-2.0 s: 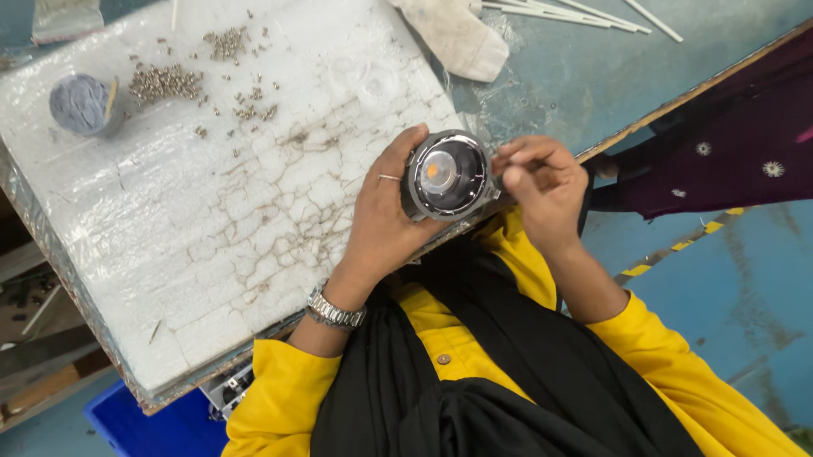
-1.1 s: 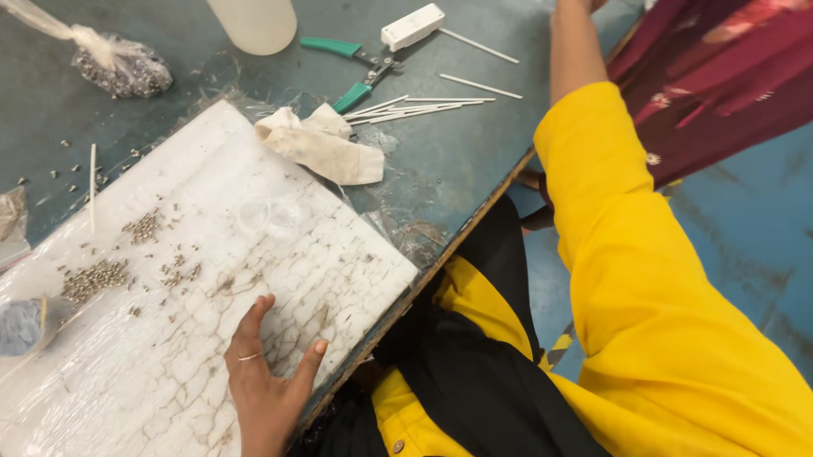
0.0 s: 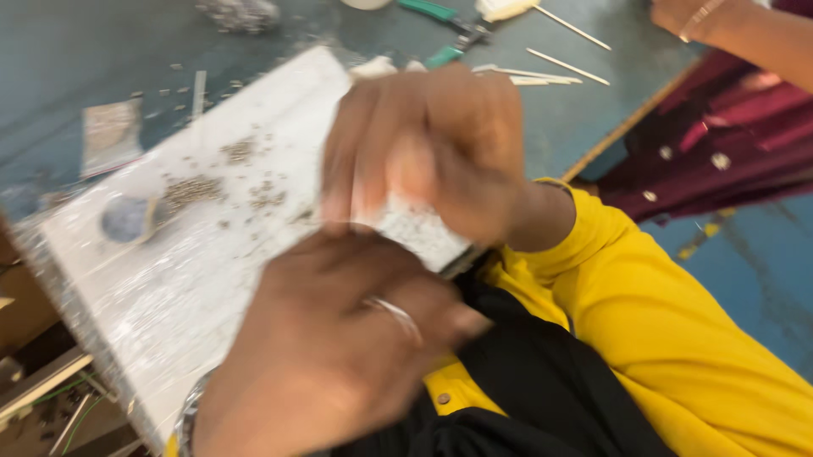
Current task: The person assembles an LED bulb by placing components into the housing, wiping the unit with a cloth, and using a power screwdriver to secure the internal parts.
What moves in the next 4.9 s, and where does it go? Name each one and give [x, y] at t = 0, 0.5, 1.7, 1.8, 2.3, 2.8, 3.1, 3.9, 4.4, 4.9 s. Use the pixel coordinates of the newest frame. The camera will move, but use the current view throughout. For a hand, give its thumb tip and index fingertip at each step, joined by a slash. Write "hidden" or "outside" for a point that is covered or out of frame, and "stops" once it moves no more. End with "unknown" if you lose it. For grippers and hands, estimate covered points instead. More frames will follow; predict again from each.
left hand: [449, 331]/[431, 315] [473, 338]/[474, 287] [416, 297]/[419, 265] [415, 293]/[415, 252] [411, 284]/[415, 244] [382, 241]/[385, 245] [370, 208]/[372, 229] [300, 223]/[308, 201] [262, 191]/[261, 184] [71, 260]/[10, 247]
right hand: [421, 173]/[381, 197] [353, 296]/[351, 300] [292, 232]/[333, 247] [295, 230]/[334, 245] [291, 221]/[320, 236] [282, 176]/[309, 217] [268, 161]/[297, 206] [293, 219]/[169, 170] [292, 193]/[211, 109] [313, 272]/[278, 192]

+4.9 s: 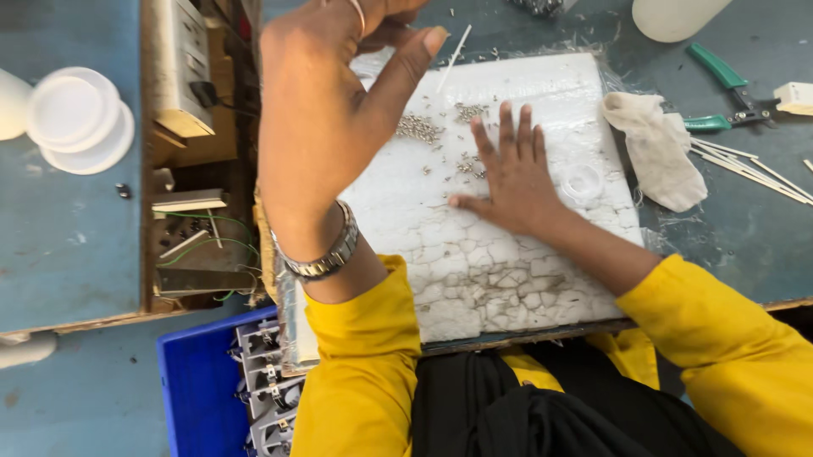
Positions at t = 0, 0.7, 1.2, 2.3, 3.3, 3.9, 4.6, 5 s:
thin white stick: [453, 58] [453, 58] [454, 44] hidden outside stops
small zip bag of screws: [384, 14] [384, 14] [384, 14] outside [356, 2] stops
left hand: [424, 44]/[415, 2] [441, 193]/[436, 171] [432, 185]/[430, 178] [437, 186]/[436, 182] [437, 189]/[435, 186] [438, 179]/[436, 177] [440, 190]/[437, 188] [438, 190]/[436, 187]
right hand: [450, 204]/[474, 120] [506, 17]/outside [471, 34]/[468, 38] [425, 9]/outside outside [418, 21]/[417, 1] [468, 5]/[476, 22] [459, 33]/[471, 36]

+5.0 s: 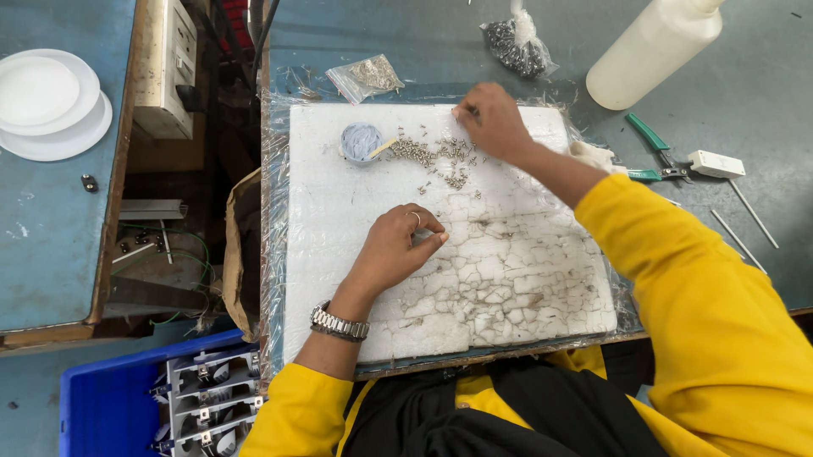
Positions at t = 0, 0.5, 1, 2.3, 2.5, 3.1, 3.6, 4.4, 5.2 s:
pile of small silver screws: [429, 155] [429, 155] [429, 155] [429, 155] [429, 155] [415, 150] [414, 160] [411, 189] [430, 188]
left hand: [443, 237]/[439, 235] [449, 241]/[445, 237] [450, 245]/[446, 241] [449, 246]/[443, 240] [449, 242]/[444, 236] [358, 178]/[358, 177] [336, 171]/[337, 174] [346, 175]/[347, 176] [351, 175]/[354, 177]
right hand: [455, 112]/[464, 115] [418, 88]/[392, 80] [440, 108]/[422, 111] [509, 110]/[500, 94] [446, 204]/[476, 135] [409, 185]/[398, 125] [404, 189]/[396, 147] [387, 211]/[376, 172] [441, 156]/[446, 119]

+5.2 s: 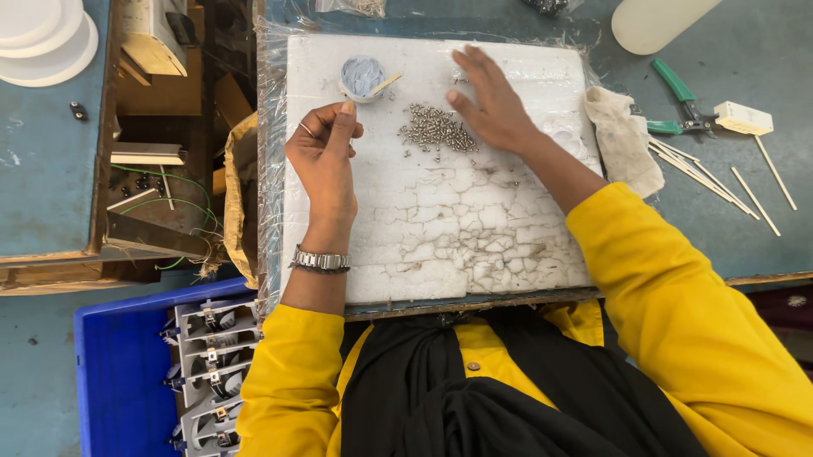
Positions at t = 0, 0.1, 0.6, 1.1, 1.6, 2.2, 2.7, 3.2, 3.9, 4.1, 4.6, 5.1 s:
pile of small silver screws: [436, 128] [429, 128] [418, 122] [420, 136] stops
left hand: [349, 107]/[352, 111] [347, 106]/[351, 110] [348, 113]/[349, 116] [355, 119]/[357, 121] [359, 122]/[360, 125] [356, 130]/[354, 133] [367, 129]/[367, 135] [361, 132]/[366, 139] [345, 141]/[349, 146] [343, 142]/[347, 145] [336, 142]/[340, 147] [328, 144]/[330, 150]
right hand: [448, 90]/[456, 50] [428, 112]/[433, 66] [385, 129]/[388, 99] [384, 96]/[391, 90] [403, 109]/[405, 106] [403, 127]/[398, 98] [431, 122]/[431, 85] [420, 143]/[417, 98] stops

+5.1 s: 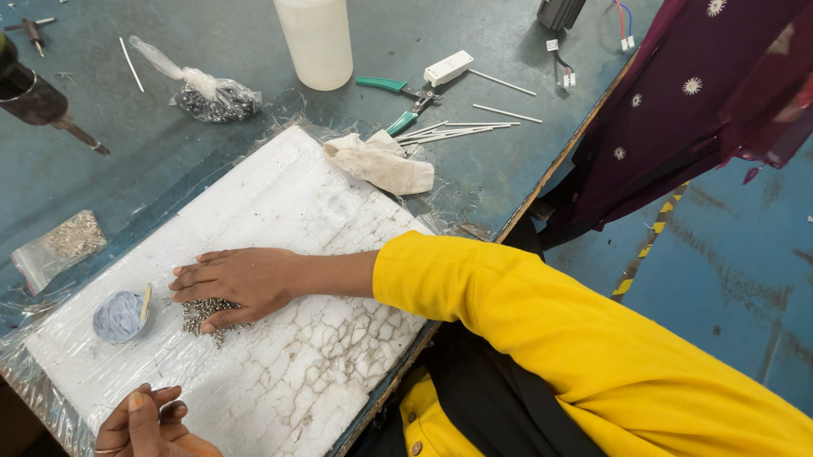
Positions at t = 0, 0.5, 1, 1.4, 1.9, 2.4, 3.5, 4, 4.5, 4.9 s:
dark finned LED housing with wire: [559, 13] [559, 13] [559, 13] [559, 13] [559, 13] [559, 13] [559, 13] outside outside [443, 167]
white plastic ring: hidden hidden hidden hidden hidden hidden hidden hidden outside [553, 94]
shiny reflector cup: hidden hidden hidden hidden hidden hidden hidden hidden outside [525, 125]
left hand: [140, 403]/[150, 403] [139, 398]/[150, 398] [137, 399]/[146, 398] [138, 400]/[149, 398] [134, 406]/[147, 404] [131, 403]/[142, 398] [330, 254]/[306, 256] [603, 19]/outside [537, 40]/[507, 30] [459, 197]/[429, 182]
right hand: [207, 335]/[173, 298] [207, 335]/[173, 298] [205, 336]/[171, 299] [204, 336]/[170, 299] [203, 335]/[168, 298] [200, 334]/[166, 295] [414, 19]/outside unknown

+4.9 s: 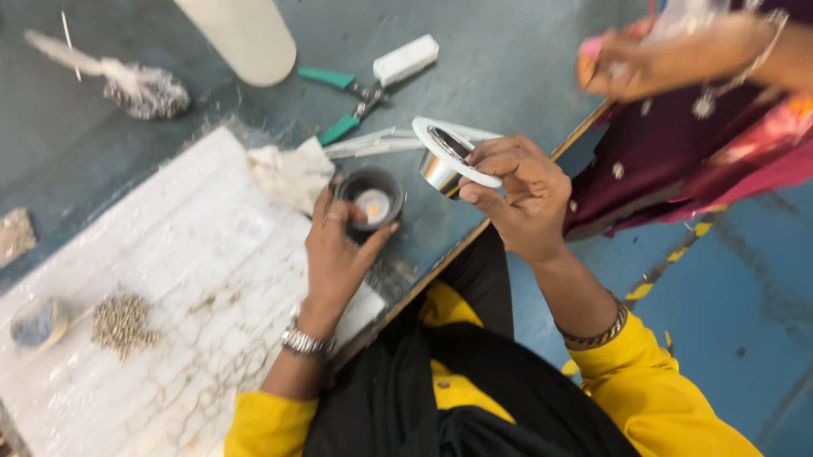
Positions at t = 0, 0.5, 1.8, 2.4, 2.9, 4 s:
dark finned LED housing with wire: [370, 202] [358, 226] [358, 226] [358, 226] [375, 236] [375, 247]
white plastic ring: [456, 151] [386, 261] [437, 145] [434, 174] stops
shiny reflector cup: [445, 169] [376, 275] [348, 275] [408, 298] [404, 236] [384, 240]
left hand: [395, 228]/[361, 212] [412, 305]/[360, 249] [361, 304]/[338, 249] [425, 329]/[404, 260] [397, 269]/[374, 185] [394, 278]/[377, 197]
right hand: [465, 190]/[475, 175] [422, 290]/[406, 276] [441, 178]/[441, 155] [429, 331]/[404, 283] [420, 268]/[387, 207] [412, 272]/[359, 224]

